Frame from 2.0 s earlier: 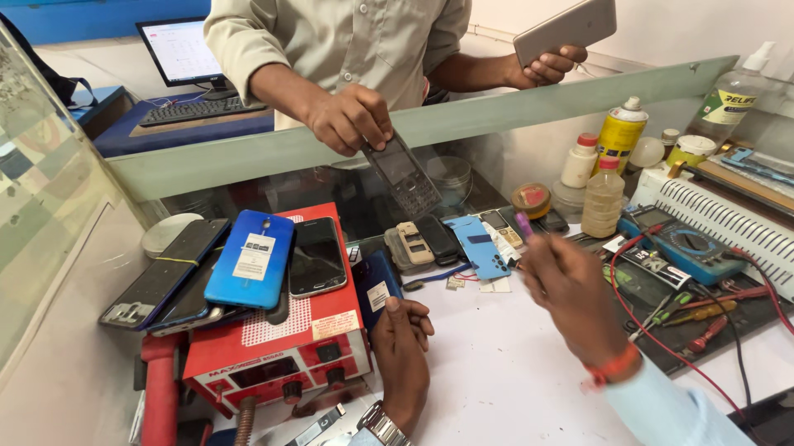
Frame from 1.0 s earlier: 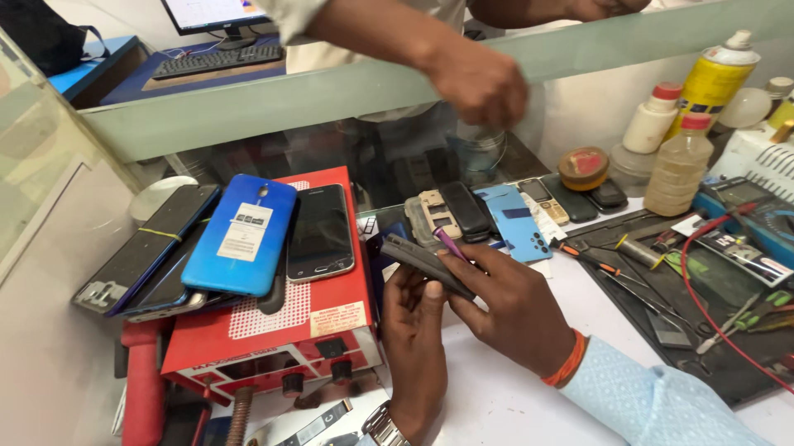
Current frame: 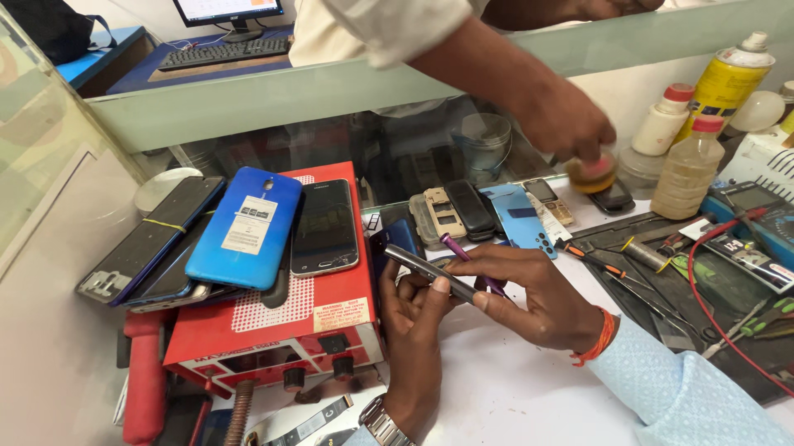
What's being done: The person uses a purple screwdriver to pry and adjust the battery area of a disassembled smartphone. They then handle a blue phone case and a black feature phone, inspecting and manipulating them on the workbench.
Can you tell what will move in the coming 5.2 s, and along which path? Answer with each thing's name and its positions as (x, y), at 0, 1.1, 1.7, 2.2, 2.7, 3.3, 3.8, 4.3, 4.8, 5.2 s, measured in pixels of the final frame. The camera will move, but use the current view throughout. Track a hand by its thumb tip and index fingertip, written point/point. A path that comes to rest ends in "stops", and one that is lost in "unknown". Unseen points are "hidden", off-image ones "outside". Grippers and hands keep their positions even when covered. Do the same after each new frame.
dark gray feature phone: (434, 274) (464, 295) (466, 295) (455, 295) (493, 345) outside outside (493, 371) (499, 306) (499, 331)
purple screwdriver: (478, 271) (496, 330) stops
thin black square sheet: hidden outside outside outside outside outside outside (567, 375) (554, 215) (537, 256)
left hand: (440, 280)/(407, 252) (478, 305)/(447, 267) (479, 304)/(456, 275) (473, 312)/(449, 273) (521, 382)/(483, 313) outside outside (520, 416)/(492, 339) (526, 337)/(501, 284) (527, 353)/(499, 309)
right hand: (478, 301)/(453, 268) (491, 242)/(497, 238) (530, 203)/(534, 190) (610, 172)/(618, 156) (610, 237)/(618, 209) (634, 377)/(638, 357) outside (611, 389)/(588, 379) (550, 217)/(546, 204) (536, 261)/(552, 229)

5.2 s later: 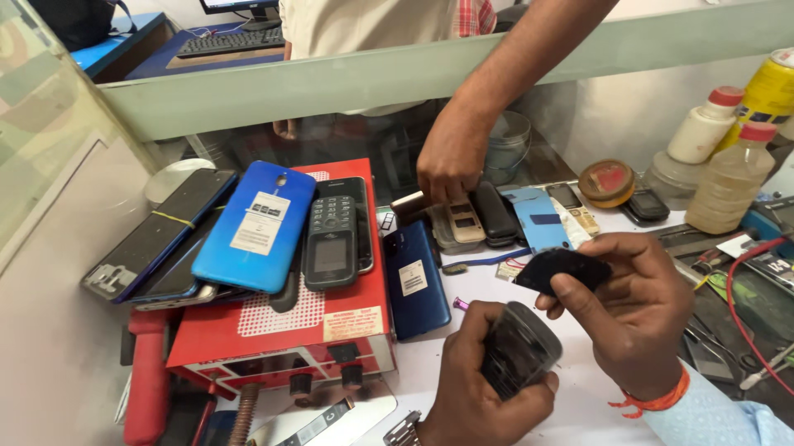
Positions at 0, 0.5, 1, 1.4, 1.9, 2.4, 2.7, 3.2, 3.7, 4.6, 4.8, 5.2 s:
dark gray feature phone: (519, 352) (523, 362) (477, 322) (470, 317) (462, 307) (462, 303) (483, 294) (477, 283) (478, 319) (453, 299) (452, 299) (468, 291)
thin black square sheet: (562, 271) (559, 276) (553, 285) (547, 295) (526, 322) (489, 391) stops
left hand: (548, 378)/(519, 328) (547, 391)/(527, 333) (439, 290)/(501, 309) (431, 289)/(499, 305) (414, 287)/(484, 300) (433, 282)/(484, 295) (463, 286)/(512, 284) (450, 282)/(493, 288) (458, 281)/(480, 278) (436, 280)/(458, 277) (435, 279)/(456, 278) (421, 278)/(440, 251)
right hand: (562, 279)/(582, 245) (557, 283)/(565, 249) (551, 290)/(560, 265) (544, 298)/(556, 275) (508, 309)/(500, 307) (513, 331)/(502, 275) (479, 371)/(480, 249) (485, 315)/(479, 297) (487, 317)/(466, 334) (484, 332)/(453, 290) (479, 330)/(453, 291) (512, 291)/(484, 316)

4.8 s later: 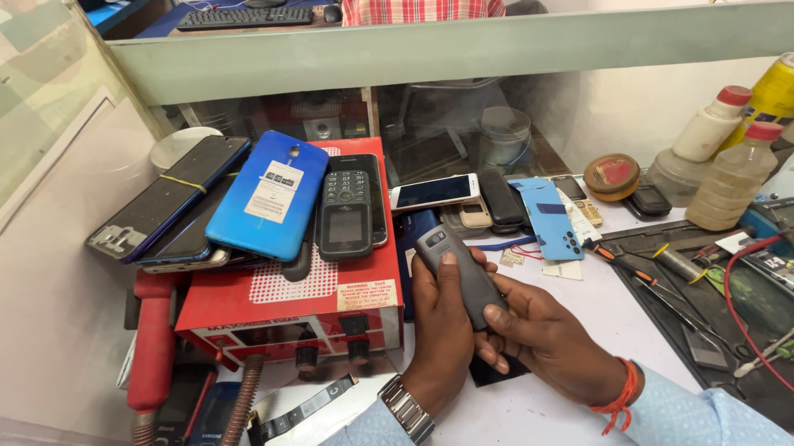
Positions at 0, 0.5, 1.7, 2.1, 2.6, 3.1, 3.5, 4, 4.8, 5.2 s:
dark gray feature phone: (462, 276) (478, 268) (482, 269) (483, 267) (487, 265) (474, 267) (471, 272) (467, 269) (483, 261) (480, 266)
left hand: (446, 255)/(466, 256) (434, 252)/(452, 229) (451, 248)/(447, 238) (454, 250)/(443, 235) (467, 254)/(442, 227) (432, 255)/(462, 230) (436, 261)/(461, 232) (435, 261)/(450, 227) (471, 257)/(448, 222) (482, 262)/(439, 227)
right hand: (489, 305)/(461, 270) (522, 271)/(493, 294) (557, 251)/(527, 264) (549, 270)/(533, 264) (546, 269)/(527, 263) (535, 293)/(522, 268) (525, 289)/(510, 252) (514, 271)/(496, 303) (519, 263)/(506, 302) (517, 298)/(497, 283)

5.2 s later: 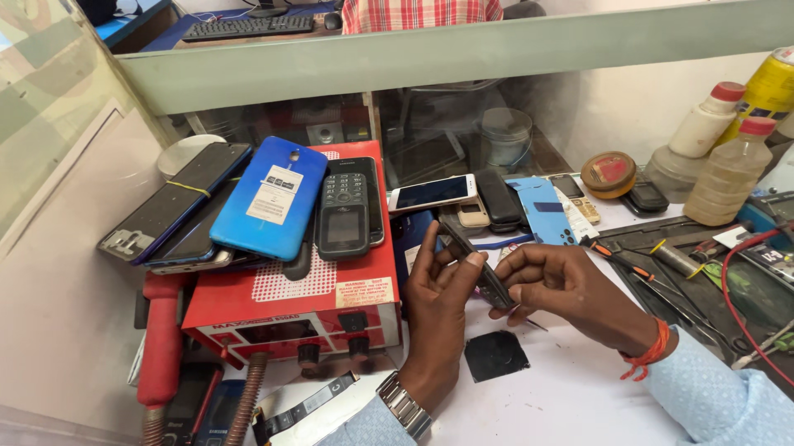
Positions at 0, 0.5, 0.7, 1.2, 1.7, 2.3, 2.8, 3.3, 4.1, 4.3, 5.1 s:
dark gray feature phone: (476, 263) (486, 274) (489, 277) (490, 278) (491, 282) (477, 271) (474, 278) (482, 277) (484, 270) (485, 269) (471, 282)
left hand: (478, 259)/(437, 226) (489, 267)/(454, 229) (492, 270)/(457, 232) (495, 271)/(462, 230) (500, 277)/(462, 233) (457, 248)/(472, 255) (445, 261)/(500, 262) (450, 265)/(510, 260) (452, 257)/(500, 278) (453, 260)/(497, 283) (458, 265)/(462, 247)
right hand: (513, 293)/(494, 279) (519, 305)/(494, 286) (520, 309)/(488, 280) (520, 310)/(488, 283) (524, 317)/(483, 268) (520, 303)/(484, 253) (501, 325)/(494, 252) (513, 316)/(510, 249) (525, 291)/(503, 255) (525, 290)/(502, 256) (500, 323)/(484, 287)

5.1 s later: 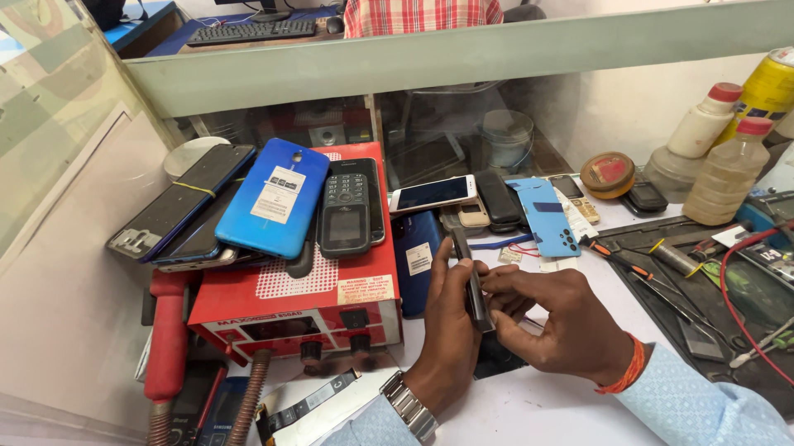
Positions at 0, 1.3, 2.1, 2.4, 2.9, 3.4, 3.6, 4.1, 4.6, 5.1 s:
dark gray feature phone: (471, 280) (472, 265) (485, 281) (485, 282) (492, 276) stops
left hand: (458, 263)/(462, 246) (479, 257)/(468, 224) (491, 272)/(472, 228) (490, 270)/(461, 217) (520, 327)/(458, 229) (525, 319)/(453, 220) (526, 326)/(461, 223) (527, 333)/(460, 226) (525, 327)/(460, 225) (525, 323)/(464, 227)
right hand: (500, 320)/(484, 284) (483, 333)/(491, 232) (507, 347)/(498, 236) (510, 342)/(499, 234) (534, 337)/(496, 233) (536, 330)/(505, 233) (543, 338)/(498, 243) (542, 346)/(498, 264) (532, 332)/(506, 253) (535, 336)/(504, 257)

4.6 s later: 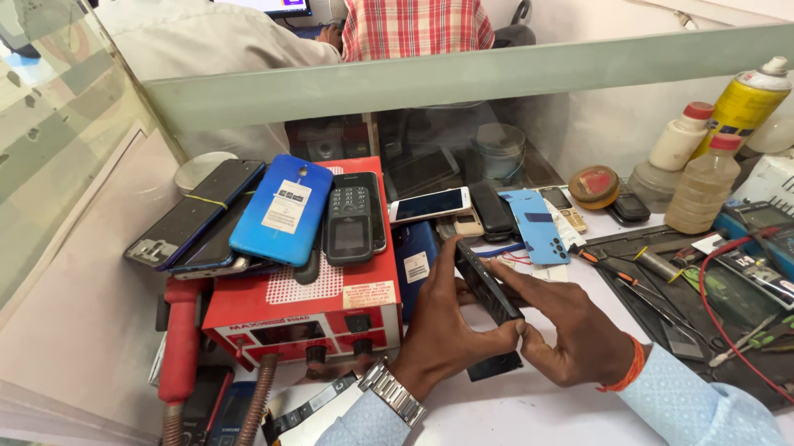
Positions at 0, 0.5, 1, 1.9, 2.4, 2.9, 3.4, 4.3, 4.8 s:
dark gray feature phone: (489, 284) (488, 285) (478, 280) (458, 270) (457, 269) (452, 267) stops
purple screwdriver: hidden hidden (511, 316) (500, 285) (547, 291) (529, 300) (530, 303) (516, 298) (514, 289)
left hand: (518, 327)/(457, 234) (518, 324)/(460, 236) (504, 312)/(465, 239) (465, 276)/(456, 245) (466, 271)/(459, 252) (465, 271)/(441, 242) (466, 274)/(429, 237) (491, 285)/(417, 224) (494, 286)/(417, 224)
right hand: (525, 332)/(500, 258) (528, 336)/(498, 263) (527, 298)/(515, 242) (517, 284)/(507, 271) (531, 246)/(510, 257) (510, 299)/(511, 283) (508, 299)/(506, 284) (514, 299)/(507, 303) (518, 298)/(510, 280)

